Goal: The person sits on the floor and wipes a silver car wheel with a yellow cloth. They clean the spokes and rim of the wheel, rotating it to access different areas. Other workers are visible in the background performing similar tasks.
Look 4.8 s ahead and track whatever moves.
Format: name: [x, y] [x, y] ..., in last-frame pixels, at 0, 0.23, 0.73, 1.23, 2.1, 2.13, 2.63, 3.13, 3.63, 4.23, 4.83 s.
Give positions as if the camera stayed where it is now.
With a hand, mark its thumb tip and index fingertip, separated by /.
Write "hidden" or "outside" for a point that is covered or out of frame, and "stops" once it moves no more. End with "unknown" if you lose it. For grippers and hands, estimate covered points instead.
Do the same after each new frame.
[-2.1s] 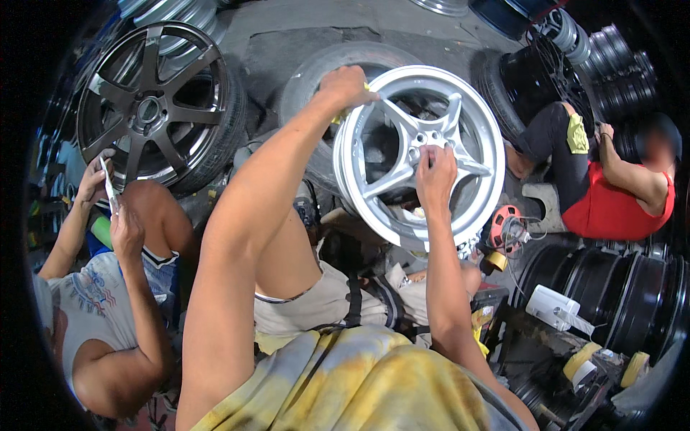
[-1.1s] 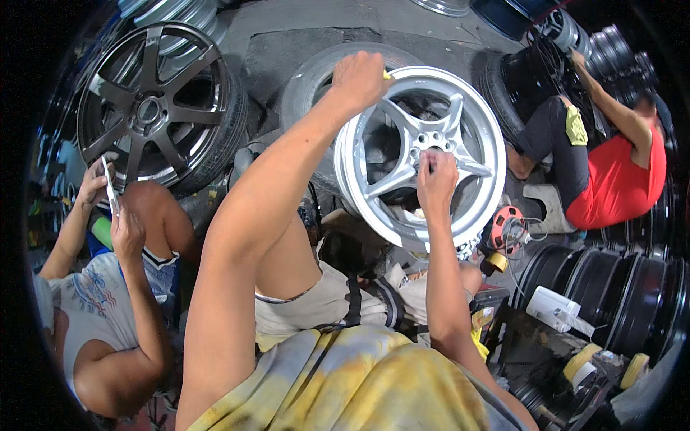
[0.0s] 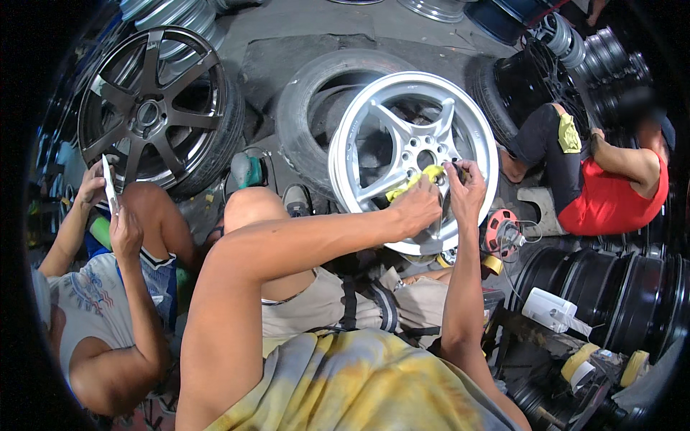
yellow wiping cloth: [414, 182] [405, 159] [403, 199] [400, 241] [400, 242] [400, 244] [391, 252] [391, 255] [393, 259] hidden hidden
small dark sandpaper piece: [461, 172] [442, 173] [429, 169] [428, 154] [430, 157] [429, 160] [430, 151] [429, 160] [429, 164] [435, 162] [429, 154]
left hand: [419, 209]/[419, 202] [412, 193]/[412, 186] [409, 264]/[411, 262] [409, 273]/[412, 272] [408, 273]/[413, 272] [409, 274]/[413, 273] [402, 285]/[409, 280] [403, 286]/[409, 283] [403, 289]/[409, 285] [400, 288]/[406, 284] [403, 282]/[410, 279]
right hand: [450, 165]/[455, 169] [434, 174]/[442, 169] [421, 169]/[426, 166] [420, 154]/[426, 158] [420, 159]/[429, 165] [420, 160]/[430, 166] [420, 156]/[430, 163] [419, 161]/[430, 168] [419, 163]/[429, 169] [422, 156]/[434, 164] [417, 150]/[427, 158]

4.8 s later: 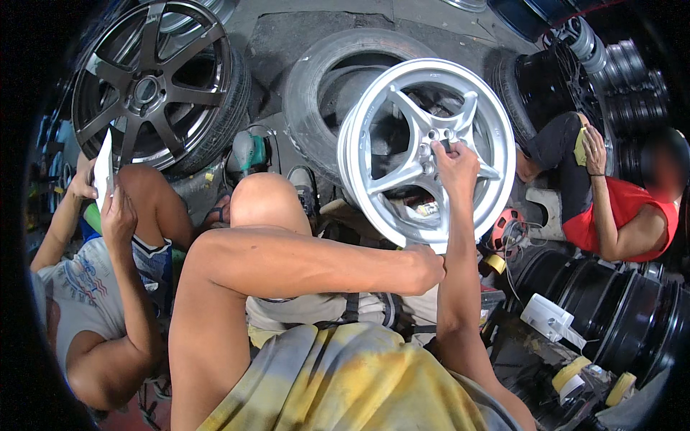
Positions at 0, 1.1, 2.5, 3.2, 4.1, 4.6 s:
yellow wiping cloth: hidden hidden [437, 225] [327, 204] hidden hidden
small dark sandpaper piece: [446, 147] [446, 164] [485, 208] [482, 162] [450, 174] [456, 179]
left hand: [409, 279]/[416, 276] [409, 275]/[411, 274] [452, 208]/[455, 206] [363, 177]/[341, 183] [406, 70]/[377, 60] [405, 69]/[380, 57]
right hand: [434, 140]/[443, 150] [434, 167]/[448, 169] [481, 198]/[479, 200] [487, 163]/[487, 157] [436, 179]/[440, 167] [447, 181]/[446, 177]

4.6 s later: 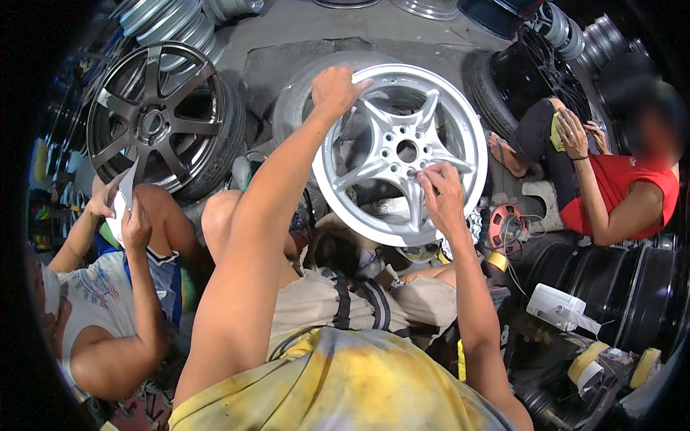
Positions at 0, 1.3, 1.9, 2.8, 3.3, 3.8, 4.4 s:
small dark sandpaper piece: [430, 176] [406, 162] [405, 153] [428, 171] [417, 181] [446, 175] [426, 158]
right hand: [421, 179]/[421, 175] [404, 173]/[401, 163] [399, 168]/[397, 158] [423, 182]/[422, 173] [410, 193]/[412, 186] [441, 180]/[442, 168] [421, 167]/[423, 156]

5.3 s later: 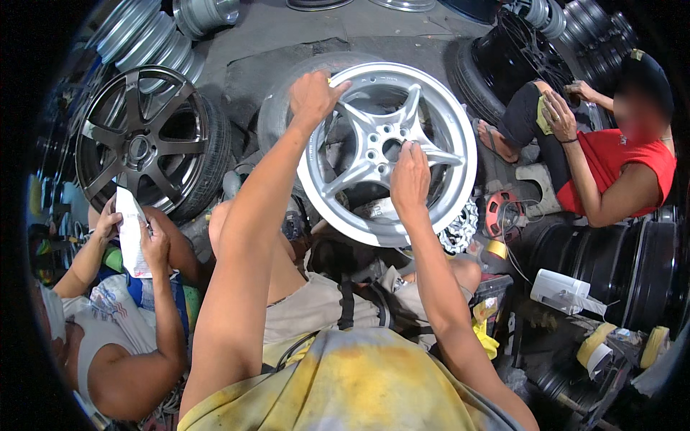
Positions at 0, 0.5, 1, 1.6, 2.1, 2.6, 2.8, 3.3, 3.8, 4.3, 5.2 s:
yellow wiping cloth: [329, 82] [328, 80] [327, 79] [426, 146] [377, 140] [372, 154] stops
small dark sandpaper piece: [410, 145] [411, 139] [405, 179] [441, 242] [450, 249] [431, 215] [422, 210] [393, 170] [398, 148] [399, 151] [405, 140]
left hand: [349, 85]/[327, 83] [349, 83]/[327, 83] [347, 75]/[325, 75] [395, 156]/[406, 146] [350, 135]/[350, 128] [427, 222]/[420, 221] [425, 214]/[423, 212] [408, 177]/[399, 172] [400, 153]/[396, 148] [399, 154]/[398, 150] [402, 147]/[401, 144]
right hand: [406, 157]/[405, 143] [410, 149]/[409, 144] [406, 179]/[403, 176] [436, 234]/[434, 225] [445, 240]/[444, 232] [436, 220]/[433, 212] [439, 212]/[433, 208] [436, 175]/[437, 179] [431, 175]/[431, 180] stops

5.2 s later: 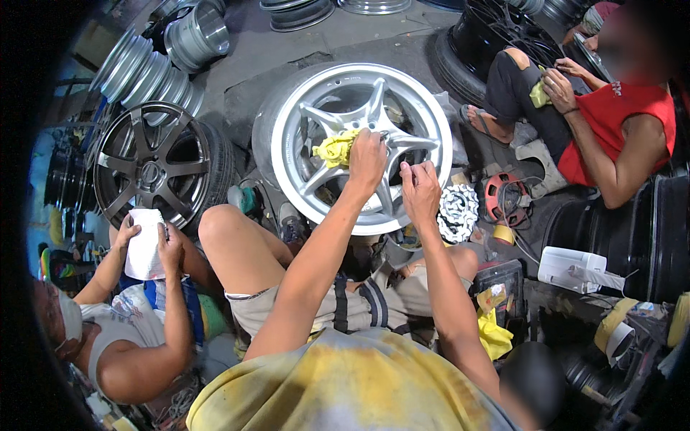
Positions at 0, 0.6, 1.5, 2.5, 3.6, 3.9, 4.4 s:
small dark sandpaper piece: [383, 137] [384, 137] [384, 137] [383, 137] [384, 144] [376, 154] [386, 141]
left hand: [381, 144]/[380, 141] [381, 143]/[380, 142] [382, 143]/[380, 141] [381, 145]/[380, 141] [384, 150]/[382, 147] [376, 160]/[377, 154] [384, 150]/[385, 146]

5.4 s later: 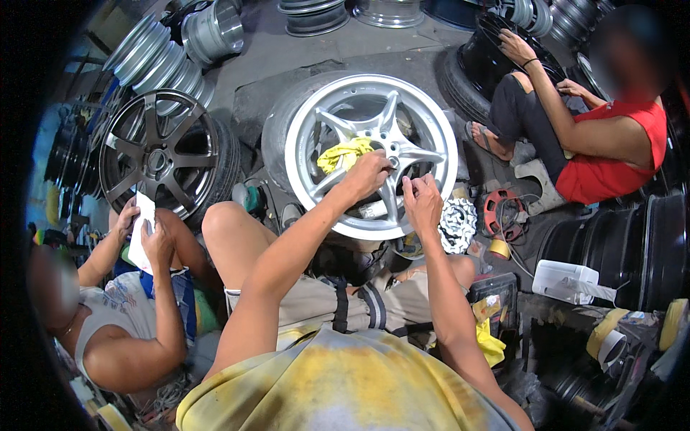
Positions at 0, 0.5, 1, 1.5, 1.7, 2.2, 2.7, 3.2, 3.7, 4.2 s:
small dark sandpaper piece: [388, 165] [397, 151] [393, 154] [399, 154] [402, 155] [392, 157] [402, 150] [396, 153] [400, 152] hidden
left hand: [385, 173]/[389, 167] [391, 157]/[395, 153] [391, 162]/[395, 157] [393, 165]/[398, 160] [396, 166]/[401, 160] [389, 162]/[391, 159] [394, 163]/[397, 160] [392, 163]/[395, 159] [395, 162]/[400, 158] [383, 157]/[387, 150]

